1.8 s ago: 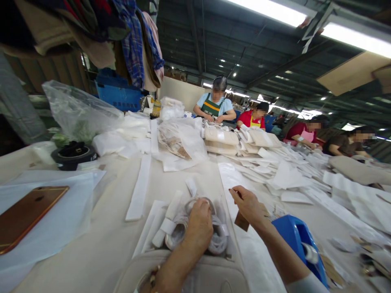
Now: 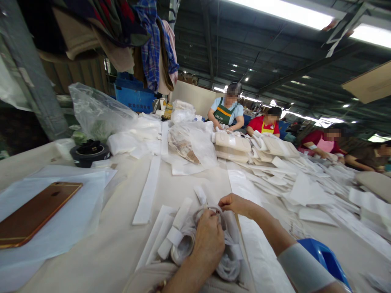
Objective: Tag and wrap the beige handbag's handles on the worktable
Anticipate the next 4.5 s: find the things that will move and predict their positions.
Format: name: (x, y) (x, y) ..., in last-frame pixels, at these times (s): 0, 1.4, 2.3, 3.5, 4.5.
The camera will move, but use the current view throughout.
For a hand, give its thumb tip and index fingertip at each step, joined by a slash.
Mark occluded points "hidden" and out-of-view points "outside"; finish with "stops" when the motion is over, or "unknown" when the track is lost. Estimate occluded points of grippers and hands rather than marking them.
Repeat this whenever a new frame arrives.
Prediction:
right hand: (222, 212)/(220, 213) (228, 207)/(221, 208) (229, 207)/(223, 210) (224, 208)/(219, 206) (224, 204)/(221, 204)

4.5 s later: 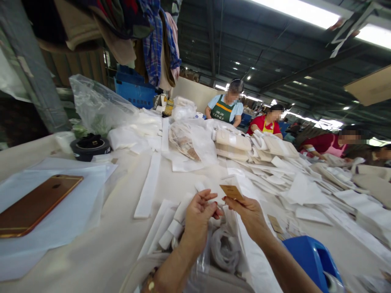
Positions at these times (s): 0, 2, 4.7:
beige handbag with wrapped straps: (195, 278) outside (239, 180)
left hand: (217, 205)/(213, 195) (158, 288)/(156, 267) unknown
right hand: (224, 200)/(220, 199) outside/(232, 285) (283, 188)/(268, 177)

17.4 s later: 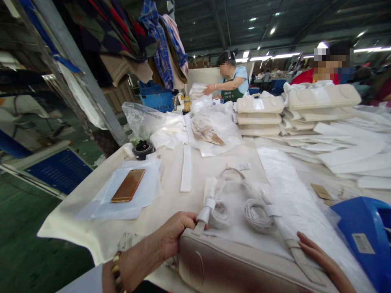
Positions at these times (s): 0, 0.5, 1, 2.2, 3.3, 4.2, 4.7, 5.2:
beige handbag with wrapped straps: (247, 260) (247, 261) (245, 264) (232, 259) (229, 258) (241, 240) stops
left hand: (195, 234)/(207, 226) (199, 229)/(200, 225) (191, 228)/(197, 227) (210, 220)/(205, 222) (206, 208)/(196, 201) unknown

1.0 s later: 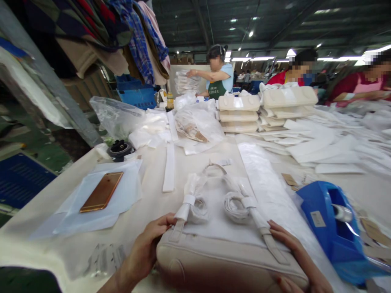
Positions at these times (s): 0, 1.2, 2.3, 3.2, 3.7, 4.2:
beige handbag with wrapped straps: (226, 254) (216, 251) (212, 251) (223, 232) stops
left hand: (170, 228)/(178, 227) (191, 218)/(188, 220) (188, 206)/(179, 200) unknown
right hand: (276, 269)/(271, 231) (251, 227)/(252, 228) (221, 243)/(211, 225) (218, 242)/(214, 226) unknown

